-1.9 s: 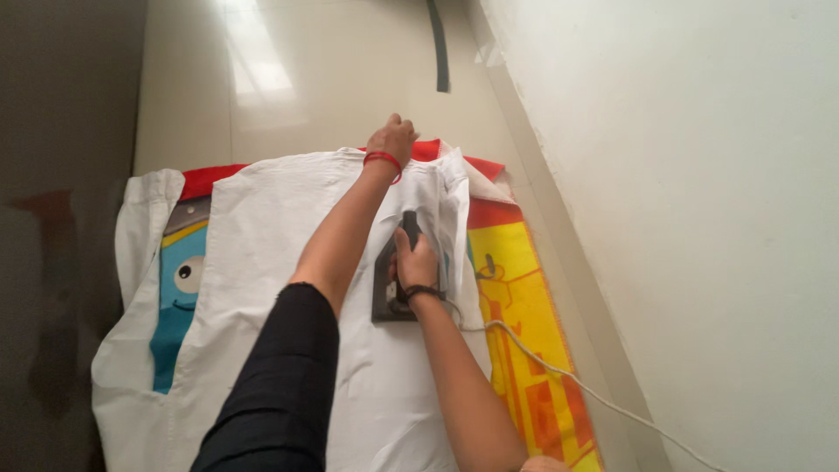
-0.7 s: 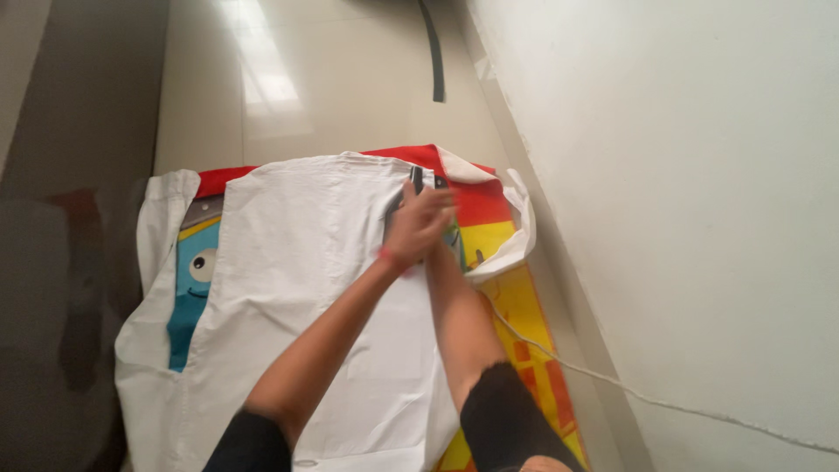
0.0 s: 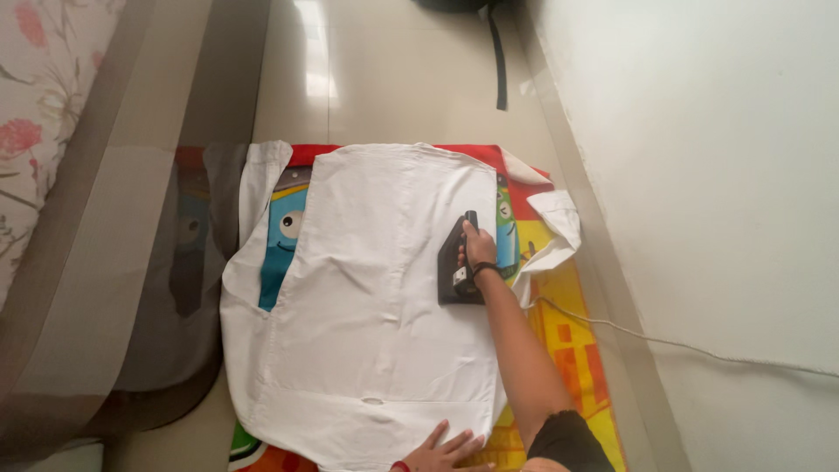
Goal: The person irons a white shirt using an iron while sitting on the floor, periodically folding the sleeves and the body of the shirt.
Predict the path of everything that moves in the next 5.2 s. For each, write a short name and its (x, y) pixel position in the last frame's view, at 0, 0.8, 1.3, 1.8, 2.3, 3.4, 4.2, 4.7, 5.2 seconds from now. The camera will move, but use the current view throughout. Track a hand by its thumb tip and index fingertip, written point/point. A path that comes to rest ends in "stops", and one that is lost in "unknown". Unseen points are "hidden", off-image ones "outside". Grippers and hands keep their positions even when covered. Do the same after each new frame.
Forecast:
black clothes iron: (464, 262) (462, 209) (436, 210) (437, 188) (459, 234) (480, 216) (422, 208) (414, 291) (415, 203)
left hand: (461, 469)/(489, 457) (380, 355)/(365, 320) (373, 355)/(356, 321) (370, 352)/(353, 318) (370, 361)/(355, 329) (372, 355)/(353, 321) (371, 354)/(353, 318) (368, 354)/(353, 321) (366, 346)/(353, 317)
right hand: (465, 222)/(463, 236) (466, 167)/(465, 184) (435, 169)/(436, 185) (440, 144)/(439, 160) (472, 190)/(467, 205) (497, 172)/(490, 188) (423, 167)/(423, 183) (414, 247)/(416, 262) (421, 159)/(420, 175)

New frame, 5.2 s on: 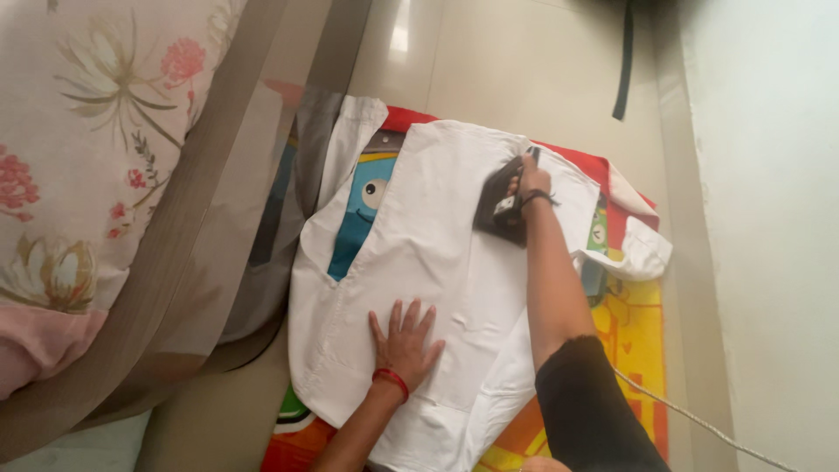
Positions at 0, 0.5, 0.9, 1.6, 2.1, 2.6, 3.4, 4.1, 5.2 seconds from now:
black clothes iron: (507, 201) (491, 271) (420, 326) (453, 222) (437, 253) (398, 254) (369, 324) (392, 250) (445, 216)
left hand: (438, 343)/(428, 308) (359, 320)/(343, 288) (348, 337)/(339, 299) (356, 333)/(362, 298) (333, 309)/(340, 286) (312, 304)/(314, 281) (303, 298)/(308, 271) (312, 300)/(314, 272) (393, 347)/(391, 310)
right hand: (527, 155)/(520, 172) (506, 223)/(500, 239) (437, 277)/(431, 292) (470, 174)/(462, 190) (451, 204)/(445, 220) (416, 205)/(409, 222) (364, 278)/(366, 294) (375, 211)/(388, 223) (420, 192)/(440, 196)

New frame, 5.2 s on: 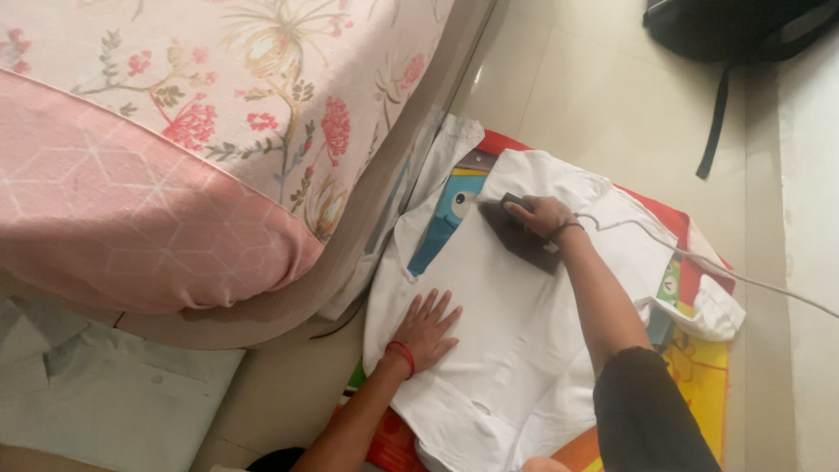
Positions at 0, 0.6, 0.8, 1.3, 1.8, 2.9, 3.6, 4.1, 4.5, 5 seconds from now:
black clothes iron: (522, 232) (506, 203) (510, 204) (518, 198) (511, 193) (541, 207) (573, 206) (605, 207) (553, 169) (561, 177)
left hand: (455, 341)/(458, 307) (453, 339)/(455, 306) (453, 340)/(456, 306) (451, 343)/(455, 309) (453, 339)/(456, 306) (446, 331)/(455, 307) (450, 330)/(455, 301) (450, 327)/(453, 295) stops
right hand: (505, 207)/(519, 214) (487, 180)/(502, 190) (493, 180)/(508, 191) (500, 170)/(517, 182) (508, 152)/(518, 166) (534, 183)/(545, 181) (563, 186)/(571, 184) (592, 191)/(600, 187) (538, 160)/(545, 157) (547, 166)/(556, 166)

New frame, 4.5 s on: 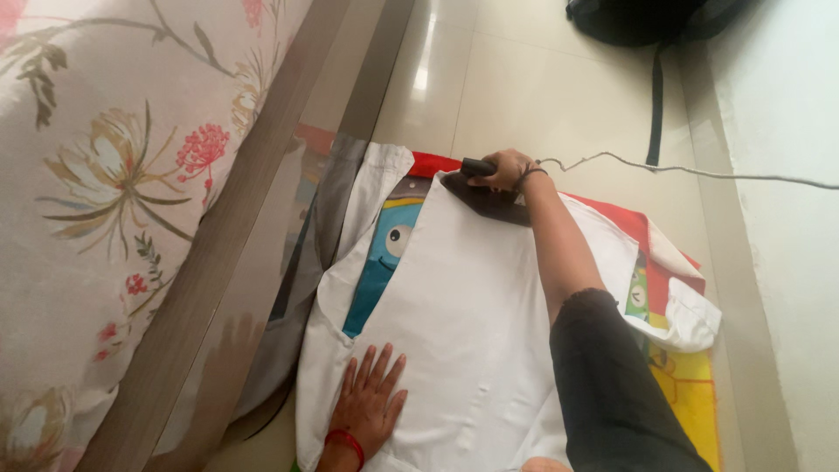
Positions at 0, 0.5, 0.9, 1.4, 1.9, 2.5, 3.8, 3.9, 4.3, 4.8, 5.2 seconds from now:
black clothes iron: (490, 193) (501, 199) (505, 187) (572, 280) (576, 239) (569, 242) (530, 244) (525, 227) (563, 239) (551, 219) (470, 195)
left hand: (404, 395)/(401, 357) (404, 398)/(395, 357) (406, 397)/(396, 355) (426, 238)/(426, 226) (412, 179)/(398, 166) (434, 174)/(421, 174) (451, 422)/(450, 381) (450, 421)/(448, 380) stops
right hand: (472, 186)/(480, 179) (483, 190)/(495, 187) (483, 194)/(493, 180) (557, 246)/(573, 257) (563, 208)/(571, 213) (553, 220)/(562, 219) (510, 219)/(525, 224) (504, 201)/(523, 214) (545, 210)/(562, 224) (538, 187)/(549, 203) (446, 177)/(464, 182)

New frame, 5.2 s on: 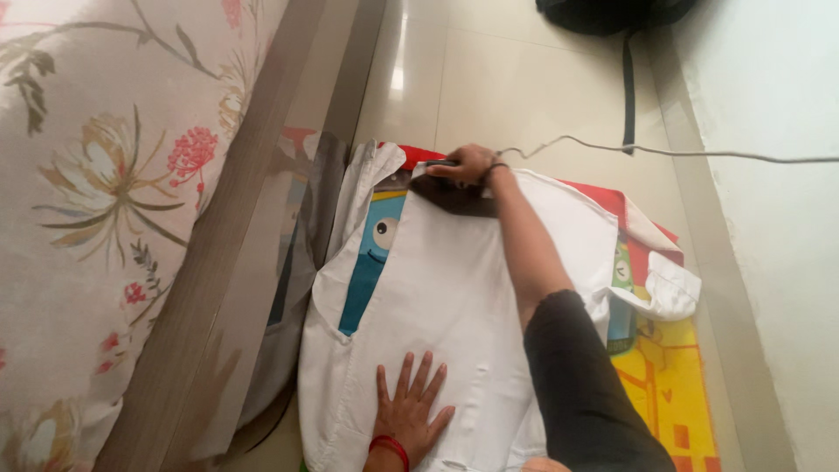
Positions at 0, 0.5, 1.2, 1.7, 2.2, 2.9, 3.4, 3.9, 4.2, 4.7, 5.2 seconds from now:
black clothes iron: (455, 189) (472, 185) (573, 232) (537, 262) (517, 350) (441, 333) (479, 204) (452, 234) (407, 306) (426, 200) (414, 268)
left hand: (453, 410)/(444, 365) (453, 408)/(444, 364) (454, 415)/(444, 369) (449, 420)/(441, 368) (421, 406)/(430, 367) (376, 384)/(377, 340) (378, 375)/(387, 356) (389, 374)/(387, 354) (372, 375)/(357, 347) (369, 372)/(348, 345) (307, 374)/(282, 347)
right hand: (430, 172)/(448, 176) (445, 159)/(469, 174) (578, 183)/(588, 212) (542, 210)/(546, 239) (521, 295)/(525, 326) (449, 287)/(450, 296) (498, 157)/(491, 174) (466, 184)/(462, 202) (413, 254)/(415, 268) (438, 153)/(436, 169) (422, 219)/(424, 233)

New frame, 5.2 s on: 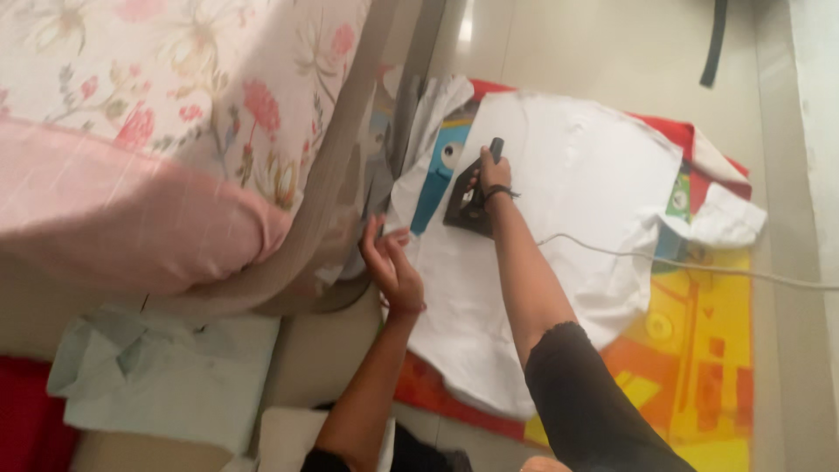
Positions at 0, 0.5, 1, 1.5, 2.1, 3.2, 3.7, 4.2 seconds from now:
black clothes iron: (475, 194) (433, 297) (436, 294) (464, 259) (472, 290) (519, 327) (529, 341) (725, 354)
left hand: (393, 240)/(375, 219) (393, 281)/(397, 265) (407, 284)/(405, 274) (404, 285)/(404, 279) (407, 286)/(406, 281) (421, 299)/(419, 290) (418, 305)/(415, 295) (535, 334)/(529, 320)
right hand: (484, 148)/(485, 163) (436, 254)/(437, 261) (439, 253)/(438, 259) (465, 221)/(469, 231) (468, 252)/(480, 257) (519, 289)/(526, 298) (540, 301)/(540, 308) (745, 326)/(751, 324)

